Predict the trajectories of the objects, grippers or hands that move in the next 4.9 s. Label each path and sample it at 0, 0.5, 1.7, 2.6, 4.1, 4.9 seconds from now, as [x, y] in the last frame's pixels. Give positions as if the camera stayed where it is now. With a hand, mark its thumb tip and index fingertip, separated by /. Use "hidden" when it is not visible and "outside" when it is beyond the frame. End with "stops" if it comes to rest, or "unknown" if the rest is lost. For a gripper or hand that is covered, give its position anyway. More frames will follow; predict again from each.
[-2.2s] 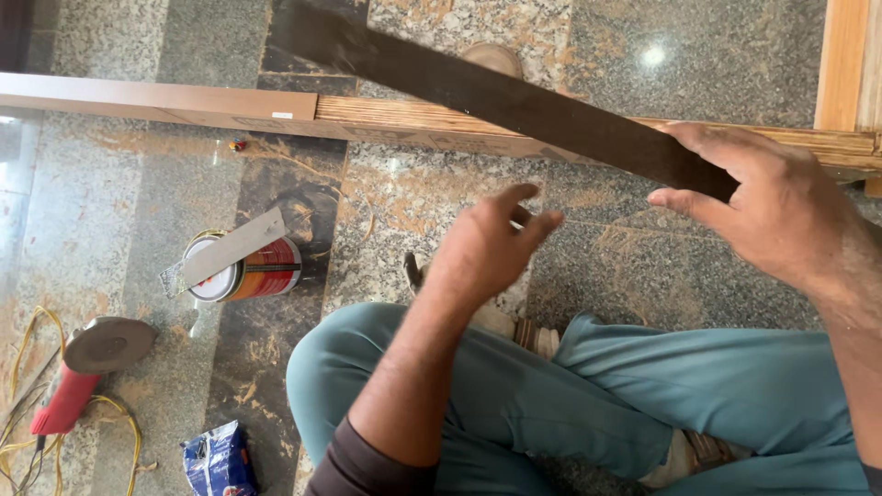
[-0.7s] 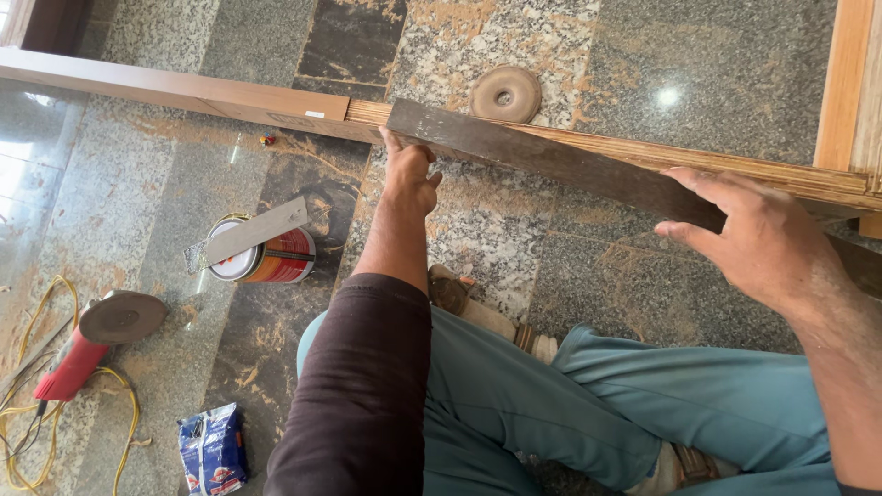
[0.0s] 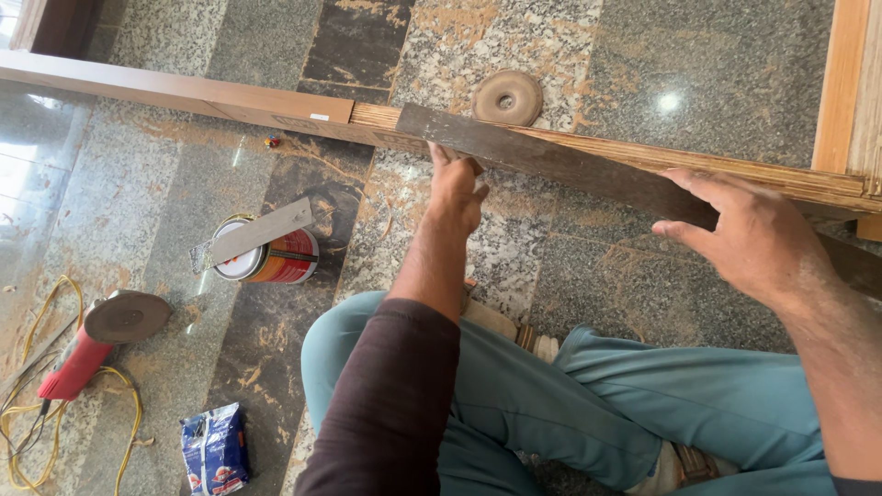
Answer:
long dark brown laminate strip: [668, 198] [685, 170] outside [399, 15] [730, 70] [716, 56]
round brown sanding disc: [507, 101] [507, 101] [507, 101] [507, 101] [507, 101] [536, 40]
left hand: [477, 166]/[439, 143] [443, 118]/[391, 71] [483, 4]/outside [374, 52]/outside [524, 50]/[497, 34] [508, 41]/[506, 50]
right hand: [660, 235]/[674, 177] [677, 210]/[696, 152] [694, 118]/[729, 46] [784, 148]/[841, 26] [718, 143]/[759, 109] [716, 130]/[763, 88]

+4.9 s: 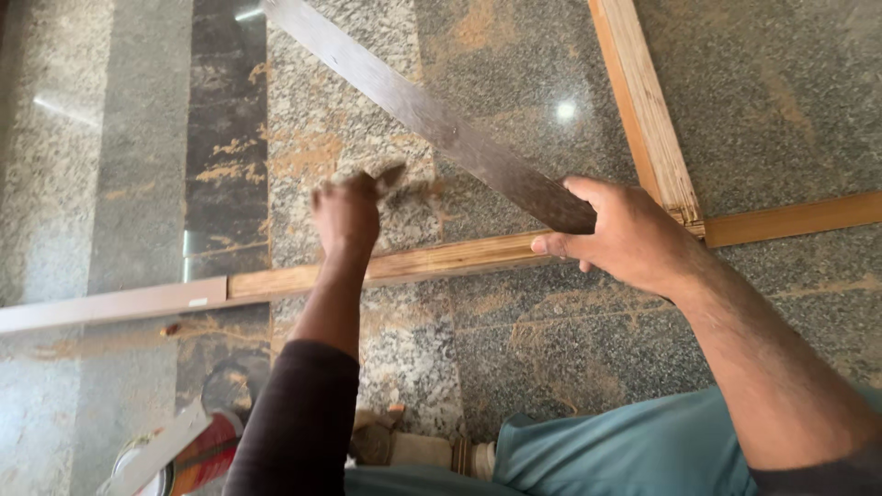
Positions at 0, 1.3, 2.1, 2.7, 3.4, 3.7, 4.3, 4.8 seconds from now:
long dark brown laminate strip: [517, 182] [516, 193] [591, 132] [652, 91] [761, 101] [766, 101] [765, 104] [719, 121]
round brown sanding disc: [387, 180] [374, 249] [477, 236] [548, 213] [652, 199] [654, 206] [658, 222] [678, 257]
left hand: [367, 184]/[369, 190] [330, 272]/[325, 285] [435, 237]/[425, 254] [546, 202]/[531, 218] [620, 160]/[609, 158] [622, 183]/[612, 174] [631, 183]/[621, 174] [651, 202]/[619, 197]
right hand: [536, 245]/[567, 192] [541, 245]/[551, 223] [602, 155]/[606, 150] [679, 106]/[662, 131] [803, 45]/[741, 80] [815, 40]/[745, 74] [805, 44]/[742, 79] [759, 96]/[710, 147]

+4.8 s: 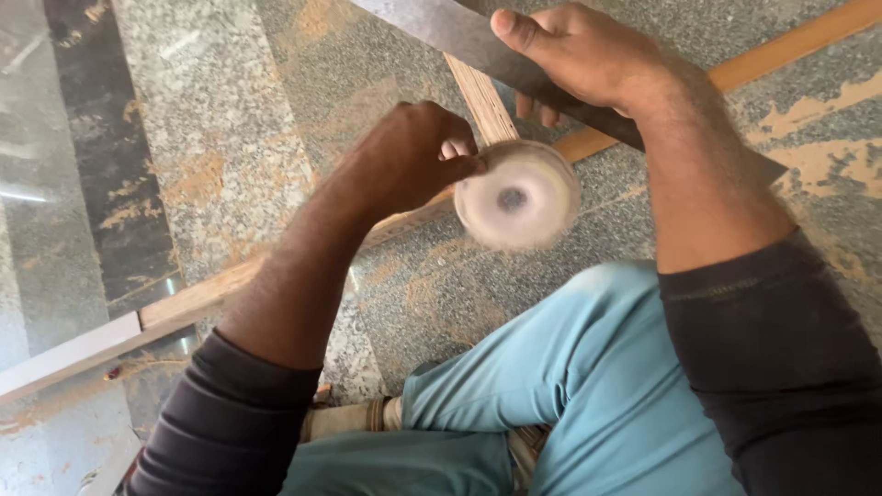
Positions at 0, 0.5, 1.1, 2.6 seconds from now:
long dark brown laminate strip: [496, 52] [482, 26] [475, 65] [527, 25]
round brown sanding disc: [514, 197] [436, 97] [448, 129] hidden
left hand: [472, 150]/[448, 152] [441, 165]/[445, 159] [437, 171]/[431, 168] [442, 133]/[437, 126]
right hand: [503, 20]/[513, 77] [493, 13]/[495, 9] [455, 93]/[475, 71] [513, 66]/outside

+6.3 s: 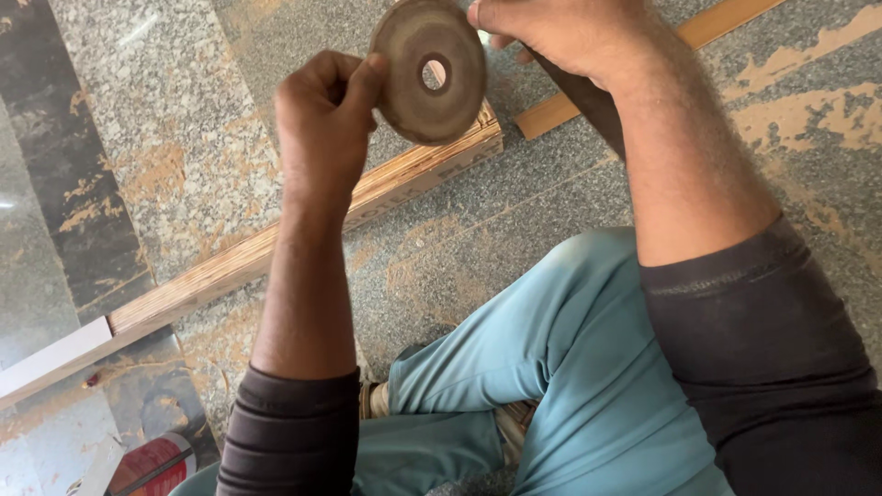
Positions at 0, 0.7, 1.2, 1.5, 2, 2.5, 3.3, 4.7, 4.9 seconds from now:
long dark brown laminate strip: [565, 80] [550, 79] [599, 55] [594, 60] [557, 84] outside [457, 15] [420, 100] [424, 95]
round brown sanding disc: [431, 72] [465, 47] [432, 95] [384, 93] [345, 132] [340, 135] [276, 202] [114, 278] [91, 273]
left hand: [374, 58]/[376, 87] [422, 49]/[429, 95] [381, 69]/[373, 119] [385, 68]/[379, 111] [357, 121]/[348, 157] [341, 123]/[339, 162] [264, 173]/[264, 201] [61, 298]/[65, 311] [36, 307]/[40, 320]
right hand: outside/[478, 11] [474, 7]/[481, 7] outside/[526, 11] outside/[526, 19] [479, 6]/[489, 17] [463, 17]/outside [445, 48]/outside [423, 143]/[449, 119] [422, 146]/[448, 120]

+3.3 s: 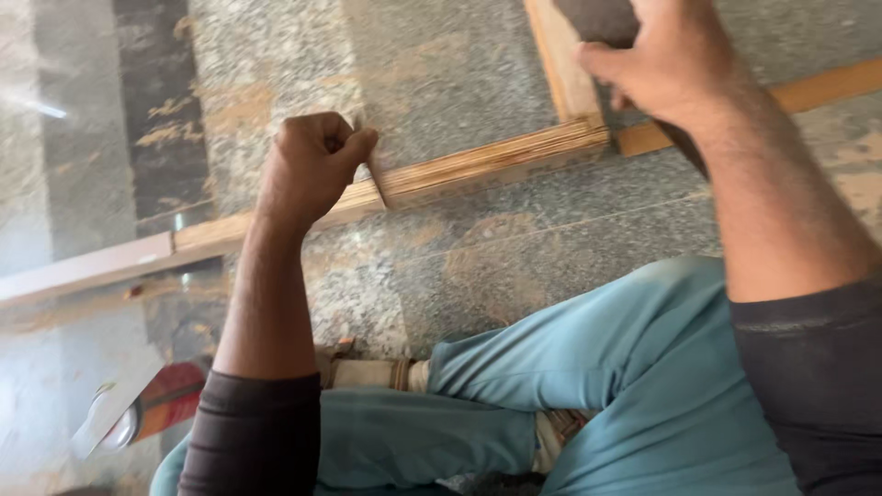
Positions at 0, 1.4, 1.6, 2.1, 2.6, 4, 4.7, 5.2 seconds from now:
long dark brown laminate strip: [606, 22] [524, 99] [530, 95] [539, 97] [550, 94] [562, 91] [555, 87] [544, 98]
round brown sanding disc: [372, 165] [186, 206] [164, 196] [86, 239] [99, 253] [117, 202] [168, 228] [132, 258]
left hand: [369, 134]/[361, 162] [135, 213]/[134, 228] [109, 217]/[108, 230] [83, 228]/[84, 243] [103, 239]/[104, 250] [82, 216]/[68, 209] [123, 252]/[124, 266] [117, 251]/[124, 258]
right hand: [585, 52]/outside [516, 141]/[548, 123] [515, 143]/[546, 124] [527, 143]/[554, 127] [539, 138]/[571, 132] [547, 131]/[571, 115] [532, 131]/[555, 114] [529, 152]/[559, 139]

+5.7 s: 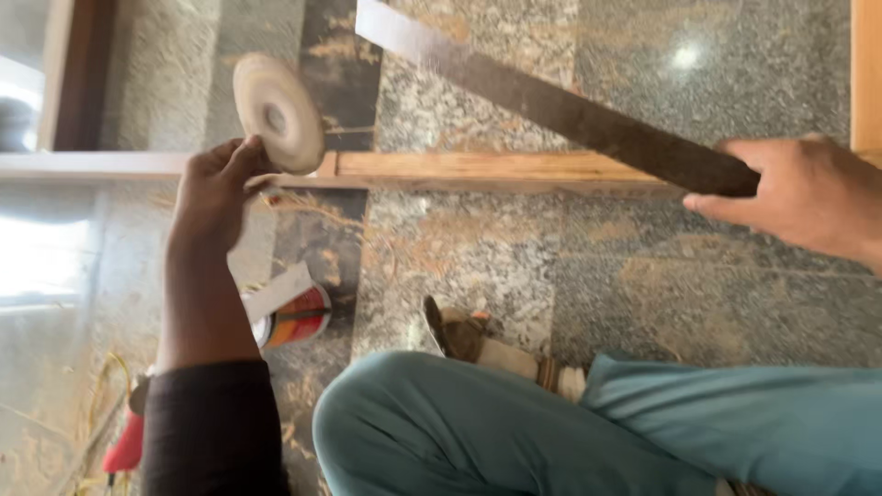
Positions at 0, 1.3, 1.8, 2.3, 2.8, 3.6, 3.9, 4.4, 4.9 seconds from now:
long dark brown laminate strip: [675, 160] [699, 160] [716, 145] [702, 139] [724, 141] [797, 112] outside outside outside
round brown sanding disc: [277, 116] [278, 113] [292, 142] [284, 139] [283, 114] [424, 131] [437, 128] [810, 117] [744, 277]
left hand: [262, 145]/[271, 151] [254, 140]/[258, 150] [248, 138]/[249, 145] [246, 133]/[250, 144] [262, 143]/[264, 152] [361, 129]/[356, 142] [440, 115]/[430, 123] [723, 63]/[703, 67] [736, 232]/[723, 234]
right hand: [707, 201]/[733, 180] [728, 205]/[758, 189] [729, 198]/[763, 186] [734, 199]/[765, 183] [740, 194]/[772, 180] [792, 167]/[830, 149] [847, 146]/outside outside outside

